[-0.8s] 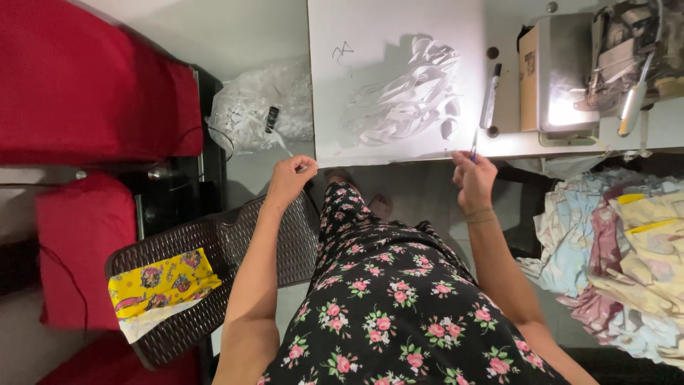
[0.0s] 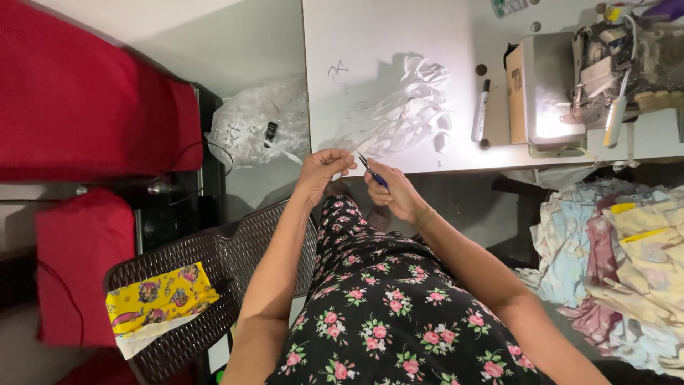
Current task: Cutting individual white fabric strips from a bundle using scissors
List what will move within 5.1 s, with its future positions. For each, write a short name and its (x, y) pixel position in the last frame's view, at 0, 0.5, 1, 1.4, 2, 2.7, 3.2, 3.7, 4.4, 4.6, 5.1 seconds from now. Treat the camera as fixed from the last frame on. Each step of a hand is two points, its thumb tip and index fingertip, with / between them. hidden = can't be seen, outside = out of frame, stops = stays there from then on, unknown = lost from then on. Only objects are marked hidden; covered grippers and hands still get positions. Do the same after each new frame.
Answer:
blue-handled thread snips: (374, 174) (369, 167) (450, 165) (471, 175) (456, 170) (456, 168) (424, 146) (373, 175) (384, 170) (418, 170) (455, 173)
white fabric strip: hidden hidden (396, 178) (398, 191) (380, 177) (375, 177) (383, 122) (383, 126) hidden hidden hidden
white fabric strip: hidden hidden hidden hidden hidden hidden hidden hidden (357, 181) (385, 181) (395, 198)
left hand: (354, 158)/(351, 153) (355, 161)/(351, 157) (358, 192)/(360, 184) (341, 205)/(343, 201) (325, 185)/(322, 184) (314, 182)/(313, 179) (351, 153)/(348, 149) (358, 161)/(352, 156) (365, 173)/(362, 167) (367, 188)/(367, 184) (362, 210)/(362, 209)
right hand: (369, 159)/(364, 180) (367, 162)/(367, 179) (434, 175)/(441, 168) (454, 177)/(457, 179) (437, 172)/(441, 177) (437, 170)/(443, 175) (418, 142)/(414, 141) (367, 165)/(364, 180) (369, 179)/(374, 175) (402, 176)/(407, 174) (437, 176)/(441, 179)

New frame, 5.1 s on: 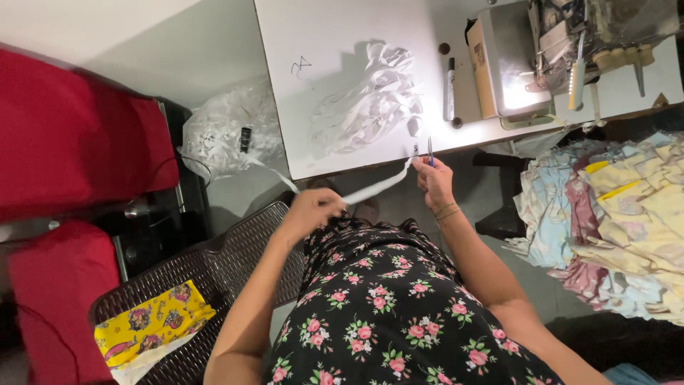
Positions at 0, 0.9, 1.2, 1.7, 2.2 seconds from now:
blue-handled thread snips: (431, 156) (428, 153) (427, 151) (424, 101) (347, 168)
white fabric strip: (374, 189) (351, 171) (350, 171) (353, 108) (345, 119)
left hand: (342, 206)/(342, 205) (291, 184)/(288, 180) (288, 185)/(288, 181) (318, 146)/(314, 142) (327, 155)/(322, 150)
right hand: (414, 161)/(418, 164) (411, 158)/(417, 161) (411, 158)/(417, 161) (412, 95)/(406, 95) (336, 156)/(341, 174)

